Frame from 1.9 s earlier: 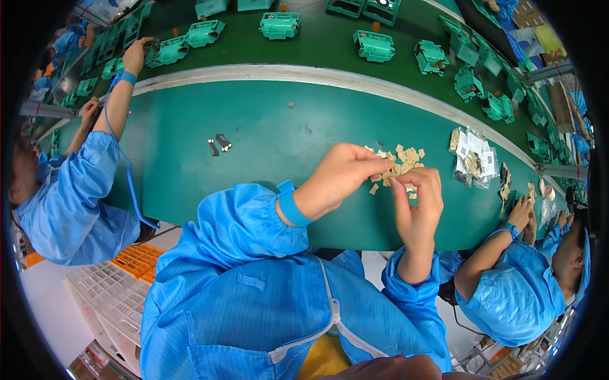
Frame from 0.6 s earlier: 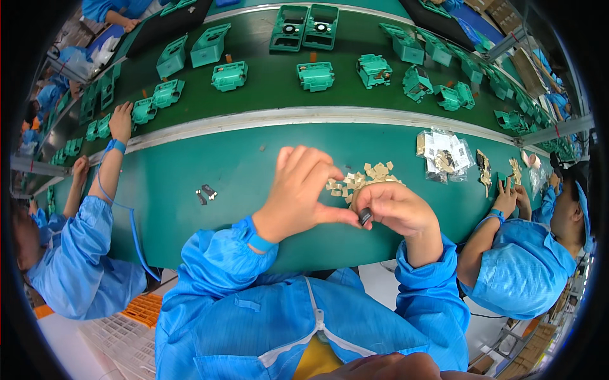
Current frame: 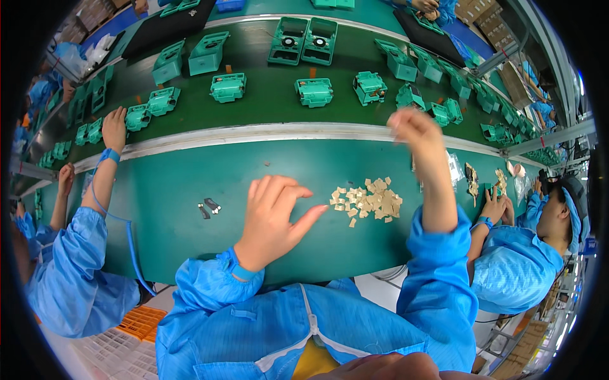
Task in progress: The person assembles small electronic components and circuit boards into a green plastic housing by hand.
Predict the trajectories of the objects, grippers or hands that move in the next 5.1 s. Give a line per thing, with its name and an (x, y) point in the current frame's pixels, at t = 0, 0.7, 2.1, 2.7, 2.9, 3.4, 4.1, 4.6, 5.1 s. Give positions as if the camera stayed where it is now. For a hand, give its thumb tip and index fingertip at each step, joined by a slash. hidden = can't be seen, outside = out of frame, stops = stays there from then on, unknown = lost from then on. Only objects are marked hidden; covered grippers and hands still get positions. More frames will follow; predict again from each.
green plastic housing: (409, 96) (320, 220) (308, 233) stops
small black flex circuit strip: (323, 200) (277, 167) (340, 242) stops
left hand: (318, 209)/(304, 194) (288, 202)/(284, 189) (309, 246)/(302, 210) (312, 252)/(306, 217) stops
right hand: (391, 129)/(395, 120) (329, 215)/(291, 164) (334, 247)/(346, 245) stops

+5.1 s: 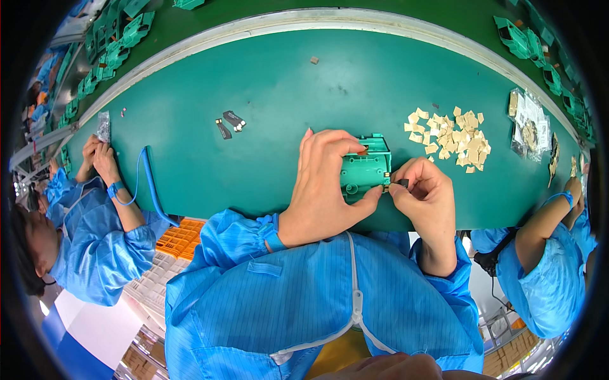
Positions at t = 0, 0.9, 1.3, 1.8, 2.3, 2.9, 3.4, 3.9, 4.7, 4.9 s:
green plastic housing: (366, 165) (367, 165) (368, 164) (368, 166) (359, 186) (360, 189) (362, 194) (360, 191) stops
small black flex circuit strip: (400, 184) (400, 184) (401, 183) (401, 182) (387, 191) (363, 198) (360, 208) stops
left hand: (368, 189)/(360, 147) (368, 189)/(359, 147) (370, 188)/(360, 147) (372, 188)/(361, 149) (372, 213)/(354, 160) (354, 207)/(348, 153) (348, 215)/(348, 162) stops
right hand: (391, 189)/(404, 187) (392, 190)/(405, 188) (392, 187)/(406, 187) (393, 187)/(406, 187) (389, 190)/(396, 192) (372, 205)/(379, 201) (368, 216)/(376, 213) (369, 217)/(380, 214) stops

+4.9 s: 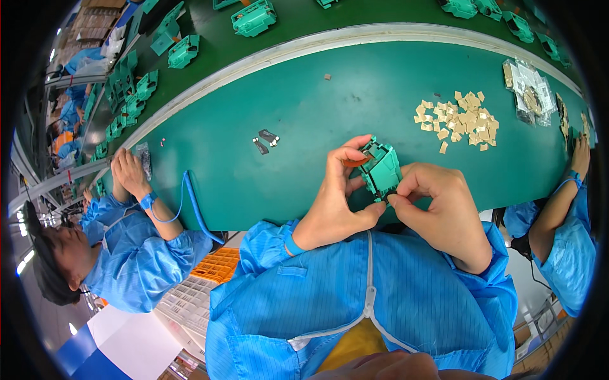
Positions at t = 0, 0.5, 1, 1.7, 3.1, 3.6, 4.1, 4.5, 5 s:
green plastic housing: (381, 170) (371, 168) (313, 141) outside outside stops
small black flex circuit strip: (261, 146) (261, 146) (261, 146) hidden (341, 108) (453, 133) (468, 138) (477, 141) (497, 120)
left hand: (380, 206)/(366, 154) (375, 201)/(355, 148) (368, 180)/(313, 108) (308, 140)/(272, 115) (332, 121)/(328, 106) (434, 138)/(445, 124) (434, 149)/(448, 139) (447, 136)/(453, 129) (462, 118)/(462, 112)
right hand: (396, 201)/(405, 200) (389, 179)/(395, 141) (375, 115)/(361, 75) outside (354, 111)/(354, 101) (442, 139)/(433, 132) (454, 152)/(455, 147) (474, 149)/(474, 146) (488, 132)/(488, 126)

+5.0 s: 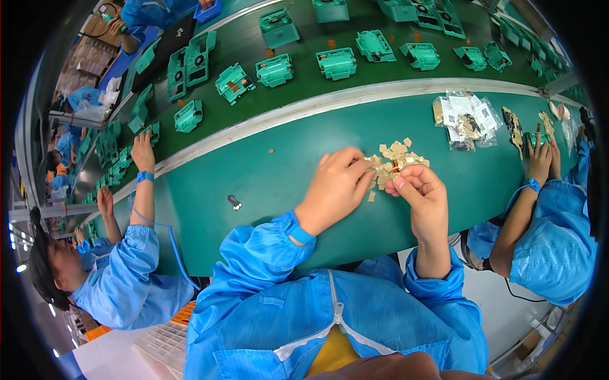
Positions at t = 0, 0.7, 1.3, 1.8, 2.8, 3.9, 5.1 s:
green plastic housing: (497, 57) (497, 57) (497, 57) (497, 57) (497, 57) (486, 62) (351, 188)
small black flex circuit strip: (397, 167) (354, 187) (363, 185) (368, 180) (385, 181) hidden (314, 127)
left hand: (369, 173)/(369, 167) (355, 188)/(359, 193) (365, 183)/(370, 185) (368, 175)/(370, 186) (374, 186)/(356, 167) (355, 189)/(347, 176) (320, 202)/(310, 190)
right hand: (396, 180)/(396, 174) (369, 197)/(371, 192) (380, 194)/(378, 187) (385, 188)/(383, 182) (400, 167)/(397, 168) (483, 61)/(501, 54) (358, 168)/(333, 124)

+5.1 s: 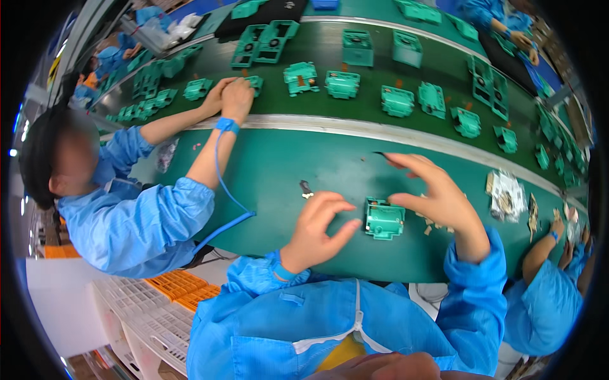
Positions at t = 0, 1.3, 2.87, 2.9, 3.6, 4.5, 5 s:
small black flex circuit strip: (380, 154) (413, 235) (409, 239) stops
left hand: (351, 220)/(348, 206) (389, 248)/(392, 191) (387, 242)/(395, 204) (387, 242)/(395, 204) (386, 242)/(394, 205) (388, 240)/(393, 209) (388, 240)/(391, 210)
right hand: (397, 203)/(391, 156) (410, 234)/(415, 234) (403, 242)/(411, 240) stops

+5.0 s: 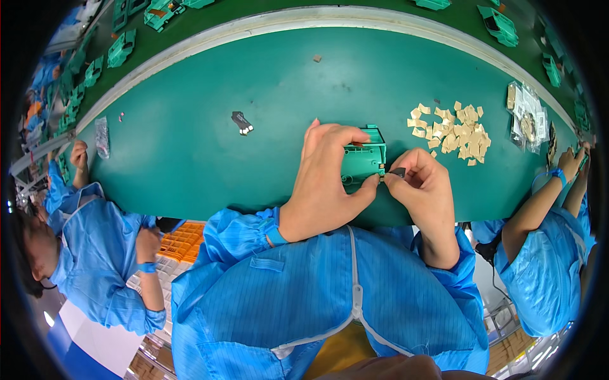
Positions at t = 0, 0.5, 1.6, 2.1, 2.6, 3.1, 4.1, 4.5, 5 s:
green plastic housing: (364, 157) (360, 156) (344, 167) (354, 169) stops
small black flex circuit strip: (396, 173) (392, 170) (369, 188) (363, 198) (365, 198) (362, 197) (357, 200) (358, 197) (359, 192)
left hand: (368, 177)/(366, 137) (369, 175)/(363, 134) (349, 189)/(334, 125) (348, 206)/(347, 140) (348, 208)/(348, 144) (342, 204)/(345, 147) (336, 205)/(351, 145) (343, 204)/(348, 146) (343, 200)/(347, 143)
right hand: (386, 176)/(396, 175) (385, 172)/(394, 172) (365, 200)/(368, 197) (371, 204)/(370, 200) (366, 205)/(373, 200) (364, 205)/(370, 199) (362, 206)/(366, 200) (364, 203)/(370, 197) (365, 194)/(381, 178)

